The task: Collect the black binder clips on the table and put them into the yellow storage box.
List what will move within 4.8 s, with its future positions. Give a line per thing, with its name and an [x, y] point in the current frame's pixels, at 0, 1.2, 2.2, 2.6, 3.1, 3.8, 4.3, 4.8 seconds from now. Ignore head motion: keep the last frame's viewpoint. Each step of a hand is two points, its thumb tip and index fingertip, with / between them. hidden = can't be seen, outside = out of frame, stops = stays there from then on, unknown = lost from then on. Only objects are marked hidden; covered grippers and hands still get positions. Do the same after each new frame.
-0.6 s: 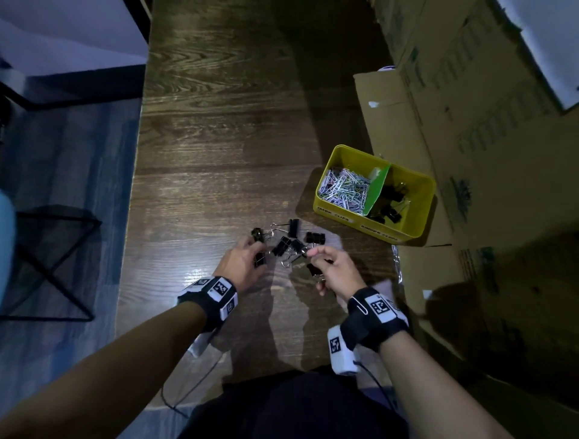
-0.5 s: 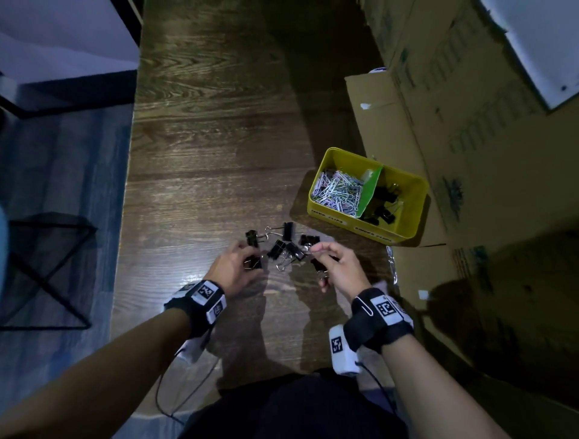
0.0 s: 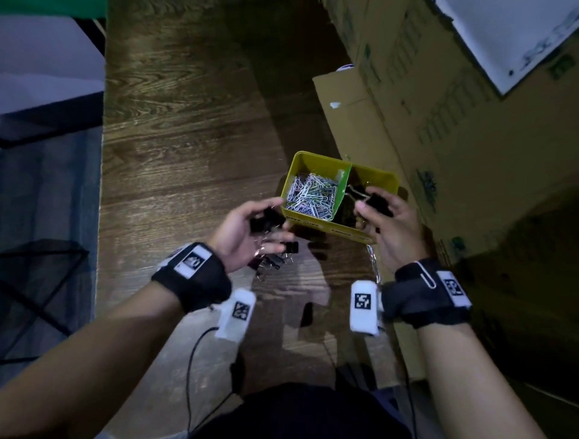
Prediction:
black binder clip: hidden [231, 253] [209, 261] hidden hidden [224, 271] [350, 201] hidden
black binder clip: [290, 247] [290, 247] [297, 237] hidden hidden [366, 243] hidden hidden
black binder clip: [254, 260] [254, 260] [254, 260] [254, 260] [245, 261] [230, 264] [355, 195] hidden
black binder clip: [275, 260] [275, 260] [275, 260] [273, 255] [295, 258] [357, 235] [368, 212] hidden
left hand: [267, 207]/[286, 204] [231, 239]/[243, 226] [208, 250]/[217, 245] [248, 240]/[242, 245] [277, 273]/[265, 243] [239, 252]/[245, 248] [370, 172]/[367, 186] [332, 215]/[333, 221]
right hand: [355, 207]/[365, 189] [287, 252]/[283, 233] [273, 246]/[274, 239] [268, 259]/[277, 251] [287, 264]/[298, 264] [358, 228]/[352, 221] [363, 188]/[375, 178] [384, 218]/[389, 199]

